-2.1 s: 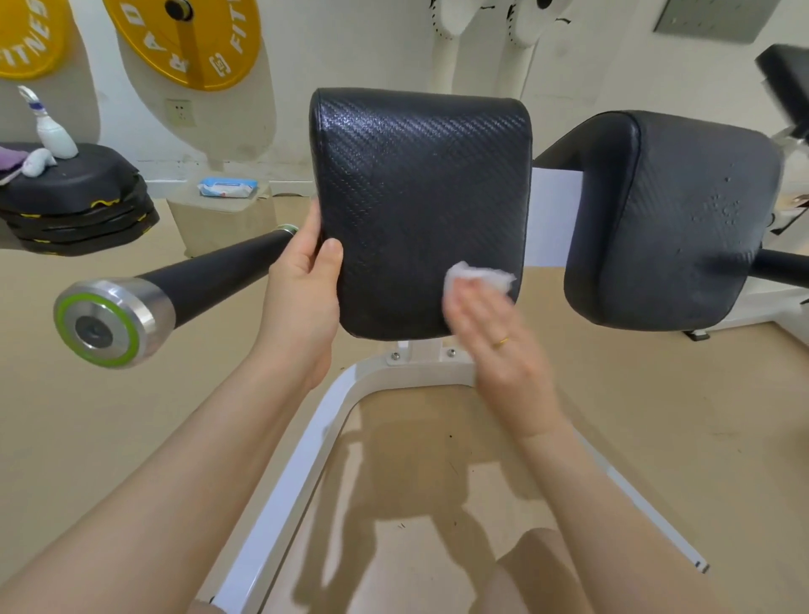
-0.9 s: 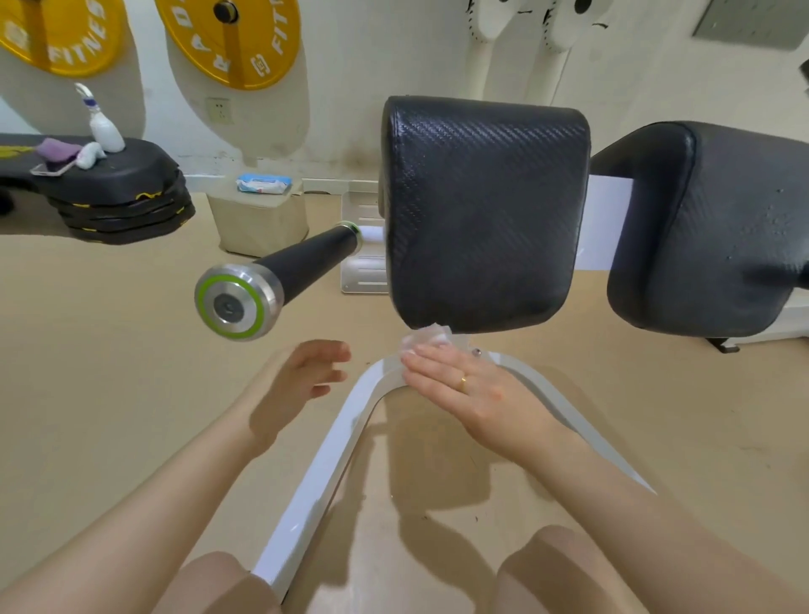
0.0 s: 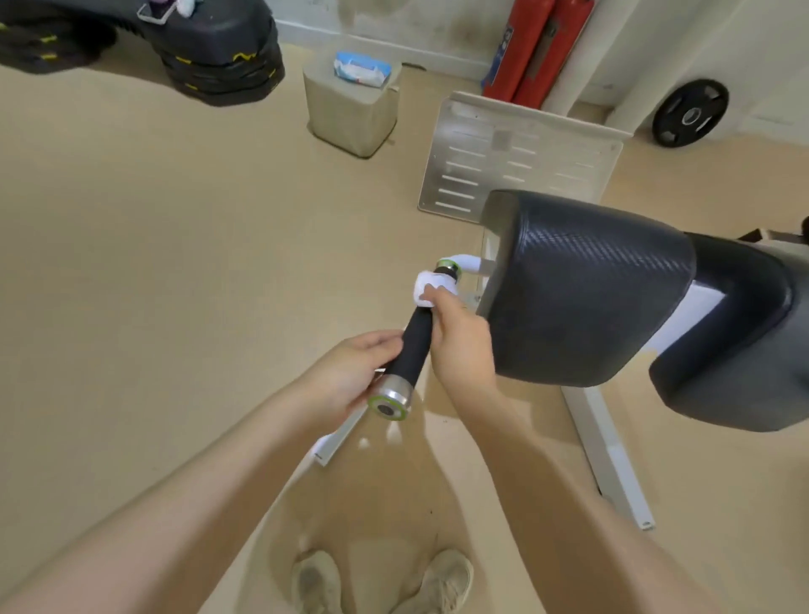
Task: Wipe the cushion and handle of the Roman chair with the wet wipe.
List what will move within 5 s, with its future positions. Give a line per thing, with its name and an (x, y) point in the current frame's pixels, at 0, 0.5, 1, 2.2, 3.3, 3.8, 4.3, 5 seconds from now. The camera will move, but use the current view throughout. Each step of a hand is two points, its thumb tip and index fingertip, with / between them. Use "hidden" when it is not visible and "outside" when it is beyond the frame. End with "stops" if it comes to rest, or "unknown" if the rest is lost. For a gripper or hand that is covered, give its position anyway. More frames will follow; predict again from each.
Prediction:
white wet wipe: (431, 287) (460, 339) (429, 386) (413, 312) outside outside (686, 232) (664, 226)
left hand: (399, 340)/(418, 336) (399, 350)/(412, 321) (400, 355)/(410, 325) (350, 325)/(365, 328) outside outside (710, 240)/(677, 239) (717, 238)/(673, 242)
right hand: (438, 311)/(420, 295) (470, 341)/(457, 332) (449, 369)/(424, 362) (435, 290)/(426, 292) outside outside (708, 226)/(687, 231) (682, 221)/(658, 225)

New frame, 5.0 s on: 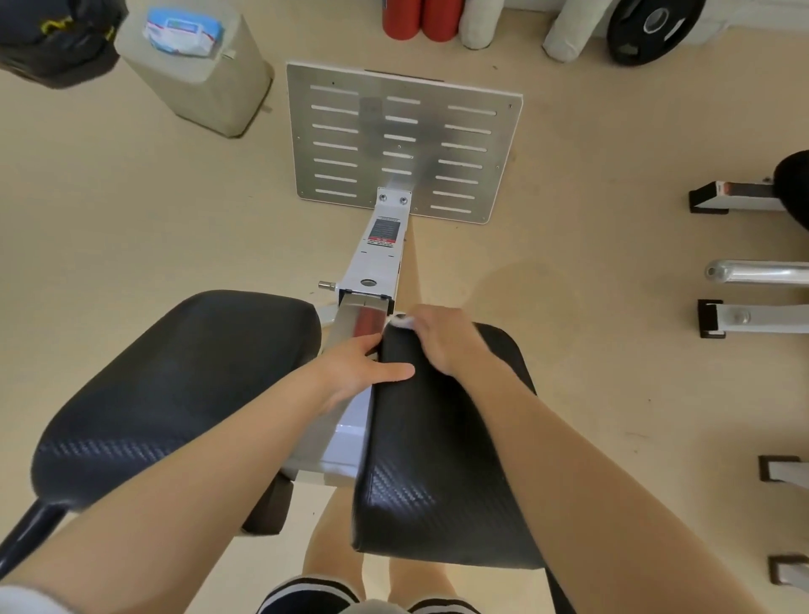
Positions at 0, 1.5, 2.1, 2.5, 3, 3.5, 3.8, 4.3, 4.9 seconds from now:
white wet wipe: (402, 322) (417, 343) (397, 344) (434, 336) (460, 328) (494, 351) (394, 367) (433, 369) (513, 390)
left hand: (415, 367)/(406, 345) (417, 376)/(408, 365) (413, 374)/(405, 357) (414, 374)/(408, 357) (415, 373)/(409, 356) (423, 413)/(412, 370) (420, 426)/(410, 379) (416, 425)/(397, 374) (403, 440)/(391, 393)
right hand: (416, 318)/(404, 314) (421, 342)/(408, 344) (410, 340)/(390, 343) (442, 332)/(432, 335) (475, 324)/(464, 325) (509, 354)/(490, 351) (391, 380)/(380, 381) (438, 372)/(421, 361) (530, 394)/(513, 389)

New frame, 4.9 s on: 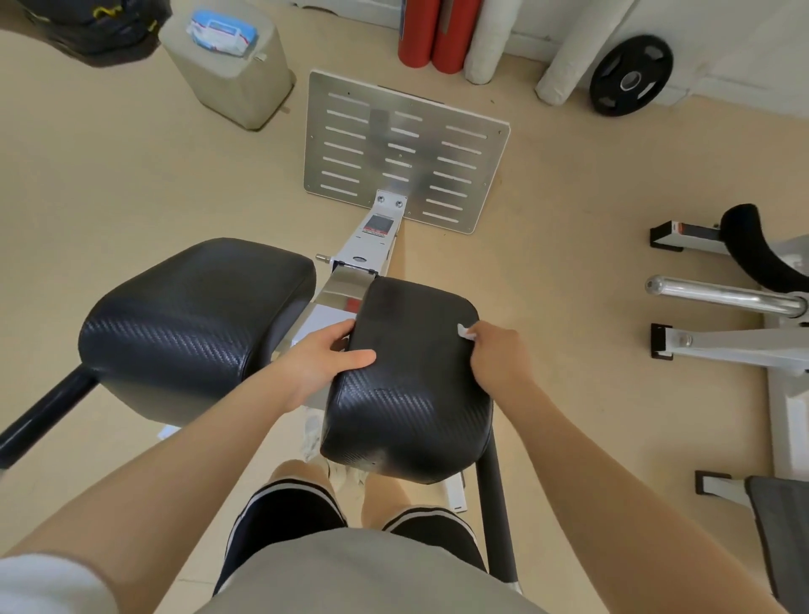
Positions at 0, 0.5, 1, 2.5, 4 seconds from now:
white wet wipe: (466, 332) (430, 328) (366, 331) (360, 362) (350, 378)
left hand: (375, 351)/(370, 322) (372, 375)/(365, 331) (330, 319)/(354, 344) (323, 336)/(363, 364) (288, 387)/(334, 386)
right hand: (479, 333)/(467, 334) (431, 335)/(419, 330) (330, 349)/(337, 333) (330, 388)/(328, 352) (329, 410)/(329, 379)

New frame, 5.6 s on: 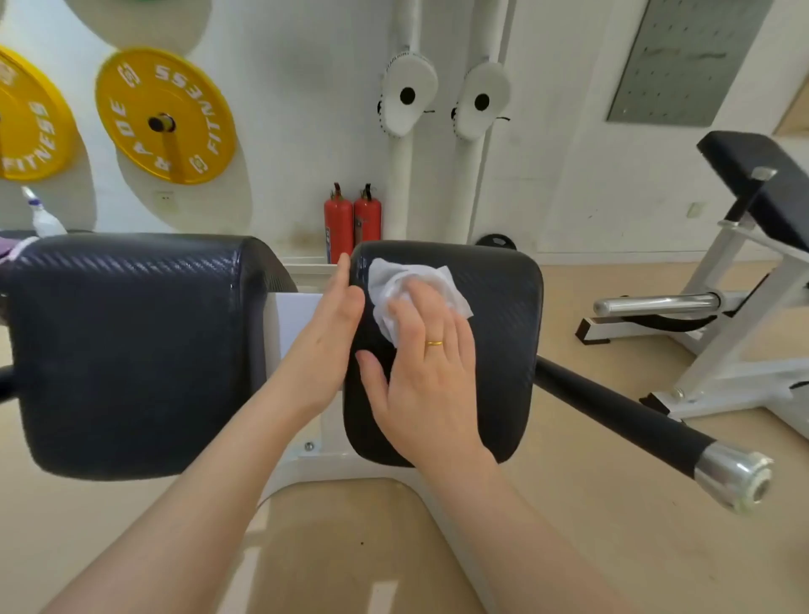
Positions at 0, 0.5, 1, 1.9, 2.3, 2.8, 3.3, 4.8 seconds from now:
white wet wipe: (415, 296) (460, 274) (438, 281) (504, 282) (450, 387) (461, 351) (459, 363) (469, 401)
left hand: (361, 271)/(349, 238) (358, 278)/(361, 243) (325, 259)/(358, 245) (367, 303)/(342, 270) (365, 303)/(342, 267) (439, 340)/(431, 327) (467, 341)/(467, 343) (420, 385)/(370, 288)
right hand: (363, 345)/(392, 289) (409, 317)/(447, 255) (399, 344)/(428, 271) (451, 329)/(485, 266) (435, 429)/(433, 388) (479, 352)/(497, 323) (473, 365)/(470, 343) (469, 427)/(460, 398)

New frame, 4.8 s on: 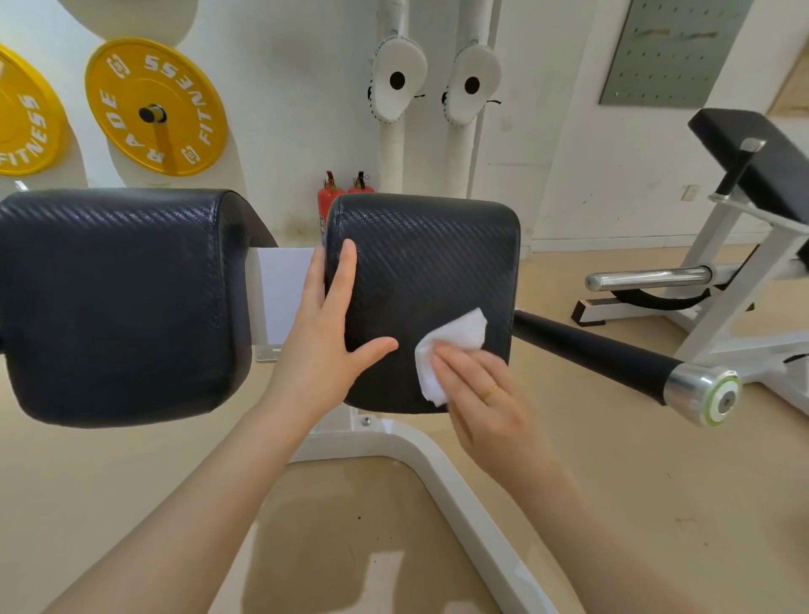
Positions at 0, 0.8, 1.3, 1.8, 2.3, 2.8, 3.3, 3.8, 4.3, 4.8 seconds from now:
white wet wipe: (449, 351) (433, 346) (352, 267) (343, 346) (448, 346) (457, 376) (432, 370) (311, 129) (317, 242) (336, 263)
left hand: (398, 333)/(344, 231) (381, 319)/(341, 237) (289, 263)/(330, 245) (286, 261)/(330, 247) (339, 283)/(325, 244) (346, 287)/(320, 243) (332, 261)/(329, 226) (251, 196)/(279, 200) (250, 171)/(280, 186) (360, 203)/(337, 235)
right hand: (449, 376)/(440, 348) (402, 390)/(420, 330) (324, 333)/(329, 270) (350, 381)/(327, 349) (468, 377)/(443, 348) (471, 418)/(456, 389) (436, 402)/(425, 382) (334, 130)/(312, 137) (328, 225)/(322, 250) (343, 246)/(333, 268)

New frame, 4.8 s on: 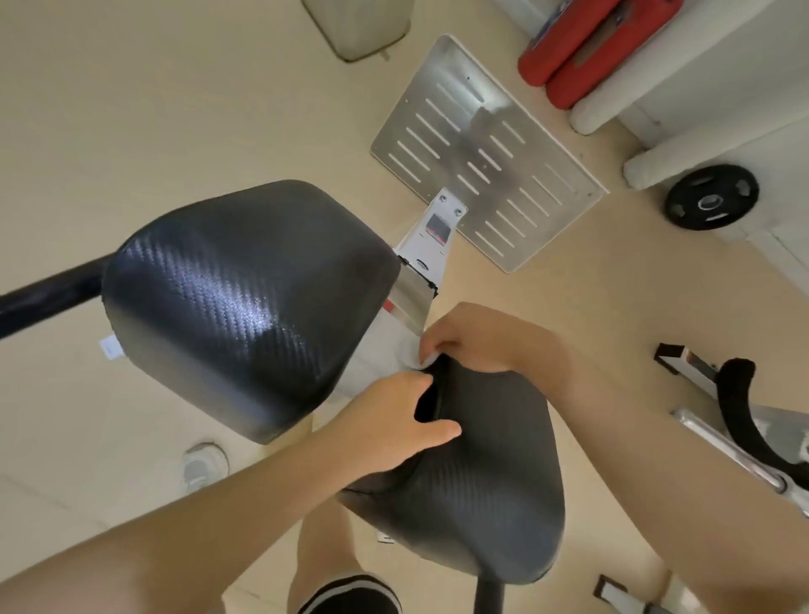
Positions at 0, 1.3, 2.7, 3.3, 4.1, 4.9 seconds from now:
white wet wipe: (423, 353) (549, 407) (432, 568) (351, 552) outside (499, 560)
left hand: (458, 415)/(436, 359) (506, 409)/(498, 351) (386, 478)/(410, 471) (337, 492)/(347, 475) outside (493, 595)/(506, 586)
right hand: (445, 337)/(416, 356) (545, 414)/(531, 398) (441, 570)/(442, 541) (356, 566)/(353, 552) outside (513, 579)/(494, 563)

